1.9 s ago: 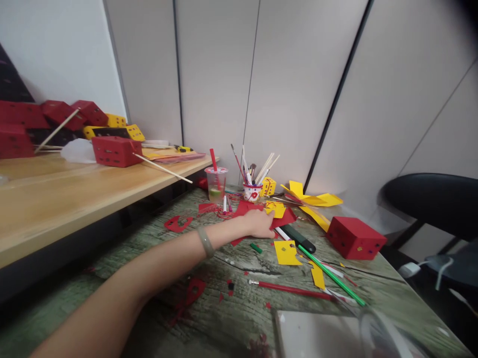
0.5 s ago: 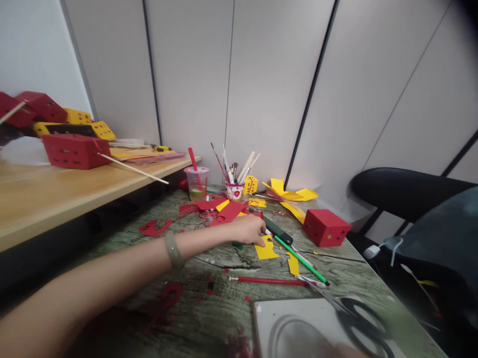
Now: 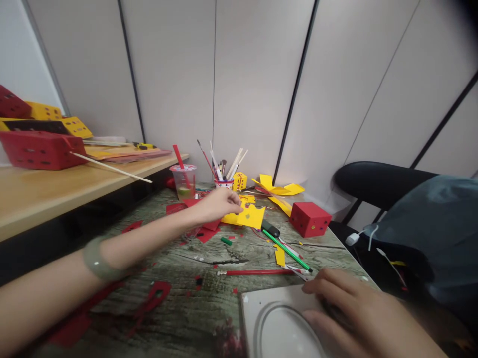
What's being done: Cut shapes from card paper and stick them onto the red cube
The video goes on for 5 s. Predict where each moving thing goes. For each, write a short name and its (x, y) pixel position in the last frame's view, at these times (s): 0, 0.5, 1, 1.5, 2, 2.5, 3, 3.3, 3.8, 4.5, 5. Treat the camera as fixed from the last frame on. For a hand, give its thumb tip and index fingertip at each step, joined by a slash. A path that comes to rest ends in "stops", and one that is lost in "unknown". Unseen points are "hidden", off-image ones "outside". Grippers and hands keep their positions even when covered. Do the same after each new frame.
yellow card piece with pencil drawing: (246, 216) (225, 243) (277, 340) (286, 351) (289, 357) outside outside outside outside (284, 334) (261, 264)
thin white tape roll: (288, 334) (264, 266) (246, 249) stops
red pencil with eraser: (260, 272) (260, 272) (260, 272) (254, 273) (370, 236) (372, 323) (362, 350) (355, 347) (345, 345) (344, 331) (278, 333)
left hand: (244, 209)/(242, 209) (214, 237)/(207, 239) (249, 346)/(251, 335) (260, 335)/(259, 330) (258, 336)/(257, 331) (255, 333)/(256, 331) (254, 333)/(257, 329) (255, 332)/(257, 331) (257, 335)/(257, 332) (260, 315)/(255, 314) (247, 262)/(245, 258)
right hand: (311, 312)/(304, 300) (281, 282)/(281, 292) (279, 247)/(265, 239) (279, 270)/(286, 270) (308, 241)/(311, 245) (280, 333)/(298, 333) (293, 335)/(312, 347) (293, 334)/(312, 347) (294, 334)/(312, 345) (323, 299)/(319, 296) (321, 312)/(316, 309)

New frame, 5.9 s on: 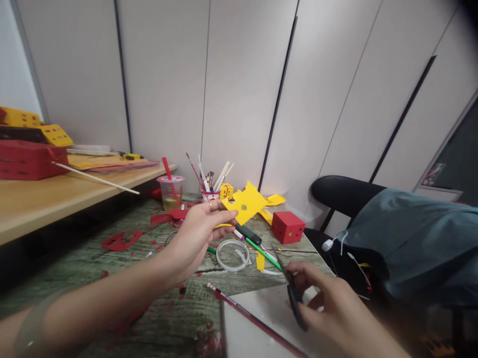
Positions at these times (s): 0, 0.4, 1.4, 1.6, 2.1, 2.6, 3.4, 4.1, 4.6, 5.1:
yellow card piece with pencil drawing: (246, 205) (247, 213) (254, 239) (254, 238) (254, 241) (259, 244) (267, 255) (272, 250) (273, 243) (277, 252)
black-handled scissors: (292, 291) (277, 289) (282, 290) (280, 289) (280, 290) (282, 289) (290, 288) (295, 291) (293, 291) (290, 291)
left hand: (239, 214)/(239, 209) (244, 225)/(241, 219) (261, 258)/(263, 255) (262, 256)/(264, 251) (263, 261)/(267, 262) (267, 259)/(271, 256) (273, 271)/(273, 277) (267, 270)/(262, 272) (268, 259)/(266, 257) (270, 265)/(264, 267)
right hand: (294, 298)/(282, 275) (266, 304)/(269, 287) (281, 304)/(268, 287) (279, 314)/(267, 292) (277, 314)/(270, 292) (279, 317)/(269, 296) (286, 319)/(276, 295) (290, 332)/(283, 304) unknown

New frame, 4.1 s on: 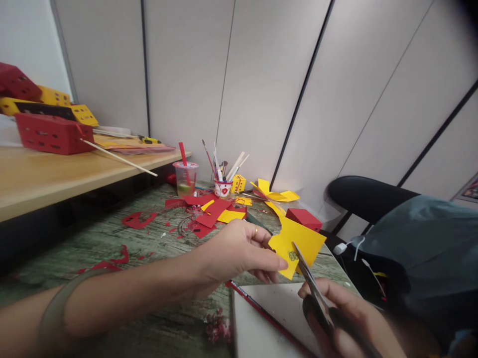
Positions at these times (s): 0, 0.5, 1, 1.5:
yellow card piece with pencil drawing: (297, 247) (298, 239) (303, 249) (308, 254)
left hand: (291, 267)/(284, 268) (293, 255)/(288, 253) (295, 262)/(286, 263) (297, 267)/(291, 268)

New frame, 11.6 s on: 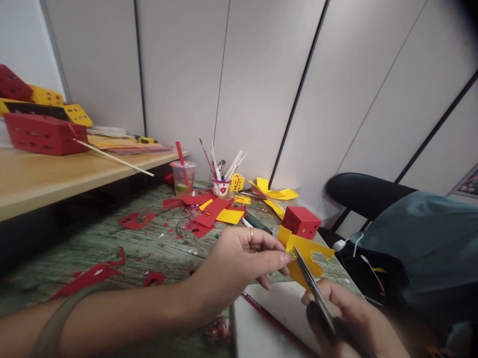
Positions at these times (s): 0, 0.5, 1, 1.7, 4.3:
yellow card piece with pencil drawing: (306, 258) (306, 260) (301, 258) (307, 265) (311, 268)
left hand: (293, 257)/(292, 262) (288, 256)/(288, 260) (285, 260)/(286, 265) (295, 272)/(294, 279) (299, 271)/(296, 277)

